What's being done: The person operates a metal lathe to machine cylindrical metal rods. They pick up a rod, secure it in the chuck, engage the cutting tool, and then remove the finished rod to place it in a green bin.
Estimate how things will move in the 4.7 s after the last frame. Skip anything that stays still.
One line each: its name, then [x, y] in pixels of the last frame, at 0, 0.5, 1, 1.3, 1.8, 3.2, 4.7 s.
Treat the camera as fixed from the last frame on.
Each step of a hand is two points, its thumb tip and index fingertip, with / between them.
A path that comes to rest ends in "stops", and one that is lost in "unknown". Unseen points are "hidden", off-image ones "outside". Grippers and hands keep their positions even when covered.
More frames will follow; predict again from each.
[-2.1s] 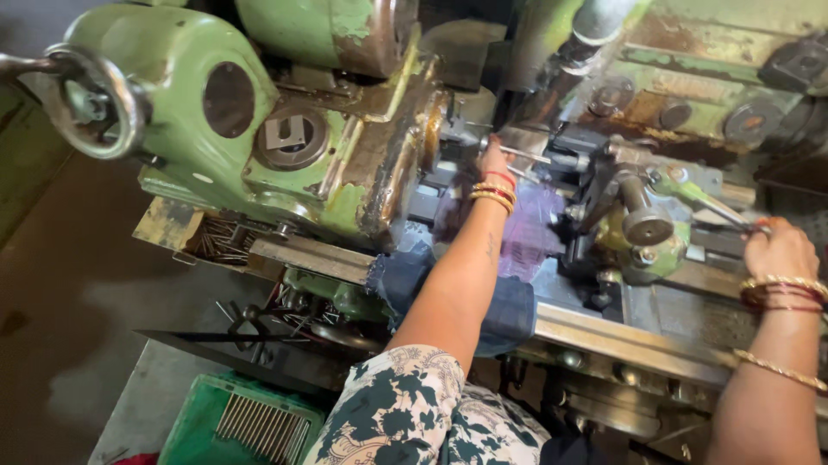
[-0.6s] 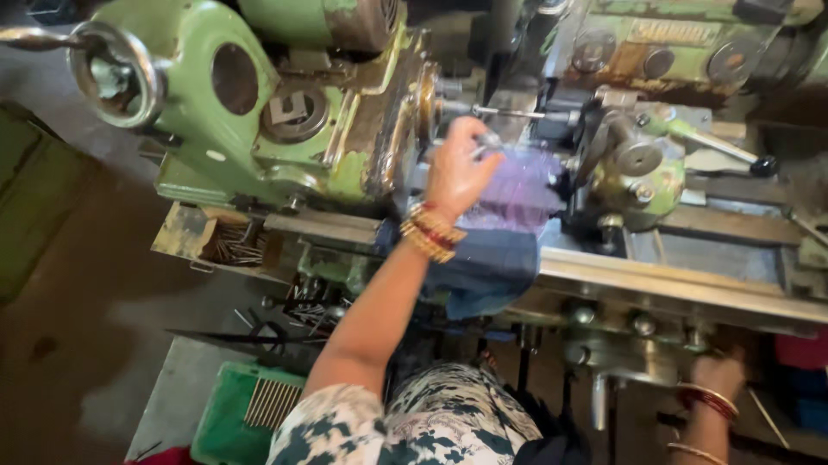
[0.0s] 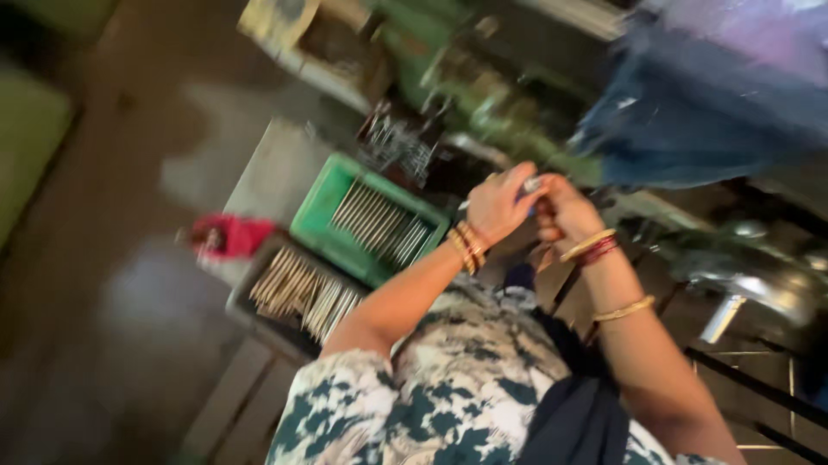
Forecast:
steel rod: [495, 198] [480, 190] [434, 241] hidden hidden hidden hidden
steel rod: hidden hidden hidden hidden [321, 295] [503, 170] [650, 24]
small metal clamp collar: [530, 186] [521, 197] hidden hidden hidden [519, 160] [678, 42]
small metal key wrench: hidden hidden hidden hidden hidden [534, 162] outside
left hand: [538, 189]/[528, 169] [522, 199]/[528, 177] [476, 220]/[458, 219] [398, 239]/[400, 232] [336, 295]/[332, 289] [527, 167]/[523, 148] [719, 36]/[666, 42]
right hand: [550, 178]/[539, 189] [532, 185]/[531, 199] [627, 172]/[621, 174] [685, 210]/[677, 214] [692, 222]/[682, 229] [544, 158]/[537, 170] [823, 36]/[815, 55]

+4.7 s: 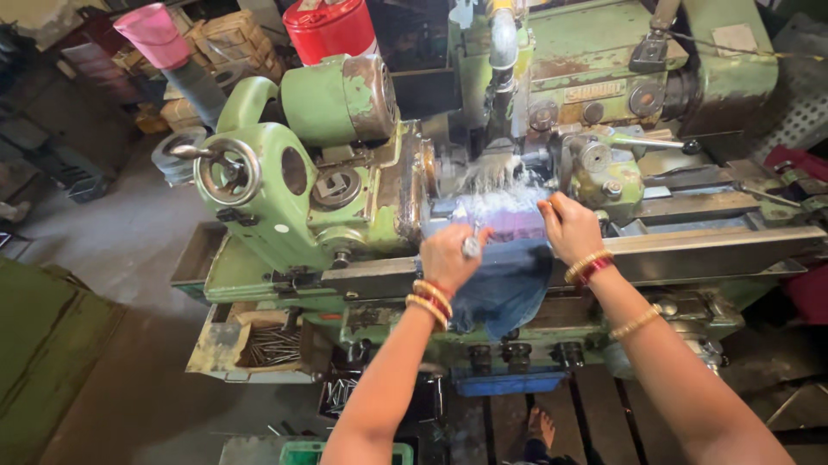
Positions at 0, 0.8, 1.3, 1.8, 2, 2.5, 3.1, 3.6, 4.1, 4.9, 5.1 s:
steel rod: hidden hidden hidden hidden hidden [503, 159] [503, 159] [503, 159] [518, 155] [510, 163] [507, 175]
steel rod: [450, 245] [446, 243] [446, 243] [449, 245] [449, 243] [456, 217] [491, 180] [490, 172] [489, 171] [475, 176] [471, 184]
small metal clamp collar: [472, 245] [468, 234] [470, 235] [472, 234] [473, 234] [485, 208] [488, 180] [490, 162] [490, 160] [480, 164] [483, 173]
tailstock lever with black knob: [651, 142] [651, 142] [651, 142] [651, 142] [651, 142] [651, 142] [658, 158] [664, 160] [666, 157] [656, 165] [660, 156]
left hand: [489, 234]/[467, 248] [481, 229]/[463, 235] [481, 227]/[465, 233] [485, 228]/[468, 234] [486, 228]/[471, 233] [497, 209]/[477, 215] [491, 168]/[497, 178] [494, 160]/[499, 164] [494, 160]/[499, 163] [483, 158]/[487, 163] [483, 162]/[486, 171]
right hand: [541, 207]/[549, 214] [529, 204]/[539, 201] [529, 204]/[540, 200] [535, 205]/[545, 201] [534, 206]/[544, 202] [540, 212]/[541, 210] [697, 160]/[702, 158] [710, 170]/[711, 169] [712, 167]/[713, 169] [704, 186]/[704, 184] [708, 169]/[709, 169]

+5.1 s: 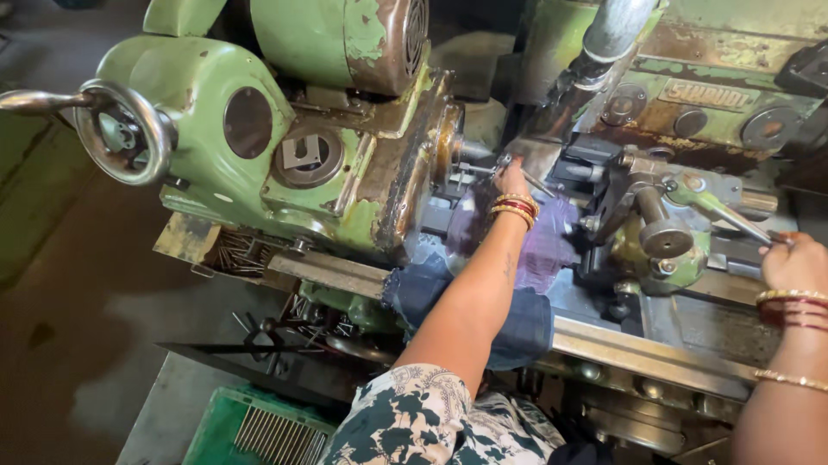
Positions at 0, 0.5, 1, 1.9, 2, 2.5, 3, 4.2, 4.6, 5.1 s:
steel rod: [530, 181] [529, 187] [535, 182] [530, 185] [544, 177] [362, 219] [393, 362] [364, 427] stops
steel rod: [486, 169] [530, 169] [538, 163] [536, 153] [536, 153] [536, 153] hidden hidden hidden hidden
small metal clamp collar: hidden hidden hidden hidden hidden [349, 227] [412, 368] [511, 380] [491, 379] [465, 377]
tailstock lever with black knob: [727, 214] [739, 216] [729, 225] [770, 217] stops
left hand: [514, 135]/[514, 143] [505, 135]/[511, 148] [503, 130]/[510, 146] [553, 197]/[540, 194] [558, 189]/[552, 190] [373, 232]/[361, 215] [421, 364]/[413, 347] [359, 424]/[347, 419] [325, 433]/[328, 421] outside
right hand: [773, 236]/[774, 233] [787, 226]/[784, 235] [759, 262]/[771, 264] unknown

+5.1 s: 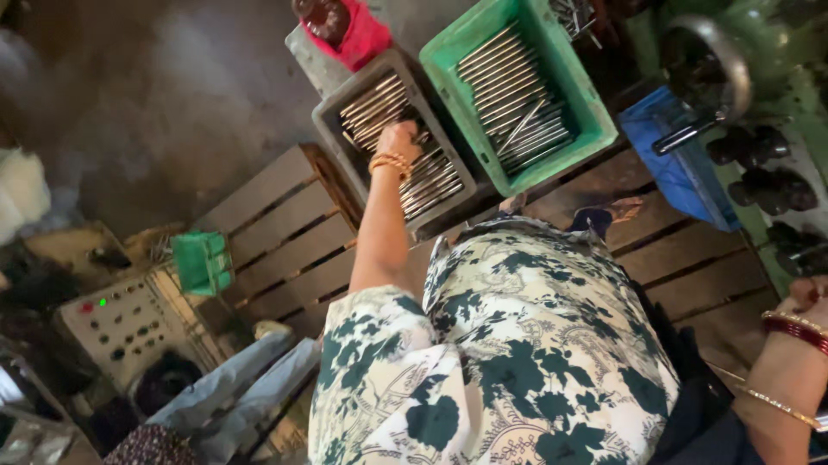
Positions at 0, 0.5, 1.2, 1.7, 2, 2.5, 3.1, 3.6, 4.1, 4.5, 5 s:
steel rod: [401, 129] [698, 132] [744, 141] [752, 203] outside outside outside outside outside outside outside
small metal clamp collar: [814, 189] [794, 161] [770, 166] [686, 243] outside outside outside outside outside outside outside
small metal key wrench: hidden [781, 182] hidden hidden hidden outside outside outside outside outside outside
left hand: [420, 138]/[418, 122] [694, 137]/[720, 106] [757, 201]/[787, 178] [744, 255]/[734, 238] outside outside outside outside outside outside outside
right hand: outside/[826, 264] [791, 187]/[771, 196] [757, 174]/[728, 194] [671, 214]/[659, 252] outside outside outside outside outside outside outside

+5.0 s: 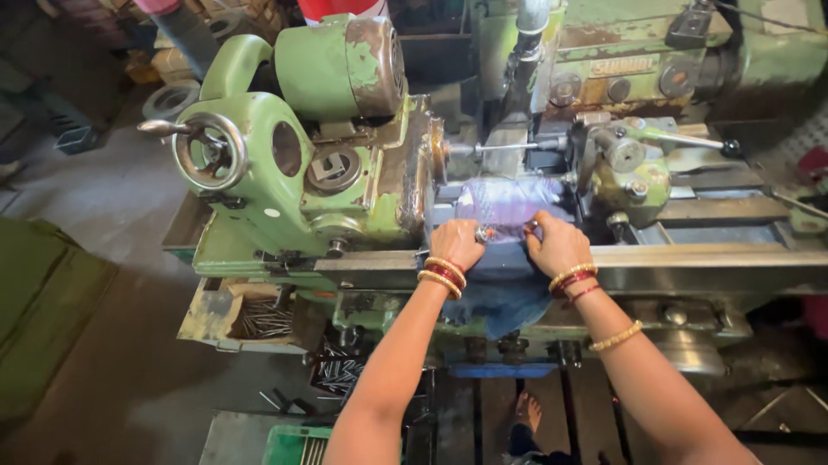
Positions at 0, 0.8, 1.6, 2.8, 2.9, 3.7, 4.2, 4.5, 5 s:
steel rod: [507, 147] [507, 147] [524, 146] [525, 168] [524, 166] [547, 155] [392, 283] [439, 383] [429, 406]
steel rod: [457, 236] [502, 169] [501, 156] [518, 157] [519, 155] [515, 142] [515, 142] hidden hidden
small metal clamp collar: [479, 149] [479, 149] [479, 149] hidden hidden hidden [384, 285] [467, 362] [446, 379]
small metal clamp collar: [483, 234] [512, 152] [510, 136] [489, 147] [490, 146] [488, 144] [488, 144] hidden hidden
tailstock lever with black knob: [686, 139] [684, 151] [694, 150] [686, 150] [684, 151] [702, 133] [702, 133] hidden hidden
left hand: [499, 225]/[477, 232] [515, 146]/[516, 159] [512, 138]/[514, 149] [486, 143]/[498, 152] [485, 142]/[496, 148] [571, 173]/[546, 160] [400, 281]/[389, 279] [473, 363]/[460, 347] [471, 385]/[457, 365]
right hand: [527, 232]/[534, 224] [724, 164]/[727, 158] [740, 172]/[743, 167] [730, 184]/[741, 184] [730, 194]/[743, 191] [726, 332]/[734, 330] [554, 351]/[551, 351] [483, 348]/[481, 359] [475, 389]/[476, 402]

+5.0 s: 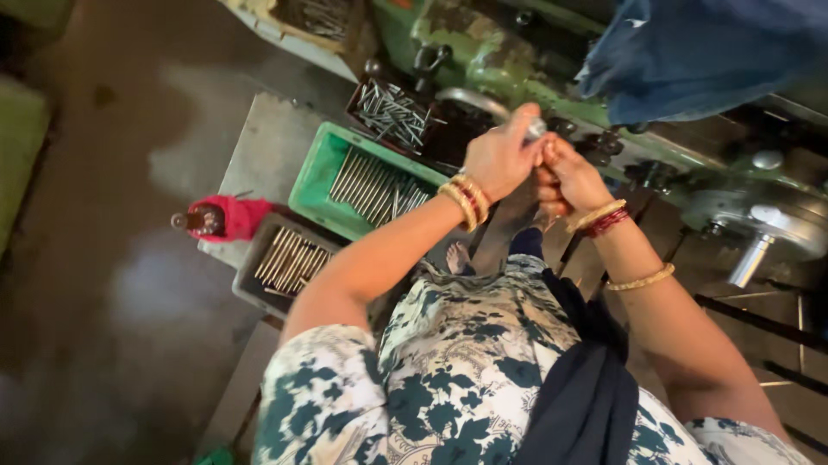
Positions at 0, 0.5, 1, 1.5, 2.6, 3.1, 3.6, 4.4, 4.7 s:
steel rod: [505, 149] [494, 157] [490, 150] [492, 163] [411, 218] hidden hidden hidden hidden
steel rod: hidden hidden hidden hidden hidden hidden [321, 293] [514, 164] [515, 187]
small metal clamp collar: [534, 129] [533, 149] [533, 153] [536, 192] [690, 185] hidden hidden [556, 143] [542, 140]
small metal key wrench: hidden hidden hidden hidden [704, 197] hidden hidden [564, 160] [557, 152]
left hand: [548, 150]/[545, 122] [535, 160]/[536, 125] [529, 164]/[538, 128] [528, 184]/[542, 164] [420, 215]/[422, 211] [339, 217]/[342, 211] [346, 290]/[342, 284] [516, 170]/[521, 138] [539, 153]/[543, 129]
right hand: [546, 158]/[542, 170] [555, 137]/[553, 154] [554, 144]/[552, 162] [545, 179]/[544, 191] [718, 196]/[714, 202] [699, 199]/[692, 211] [668, 189]/[667, 202] [573, 158]/[565, 171] [564, 155]/[556, 163]

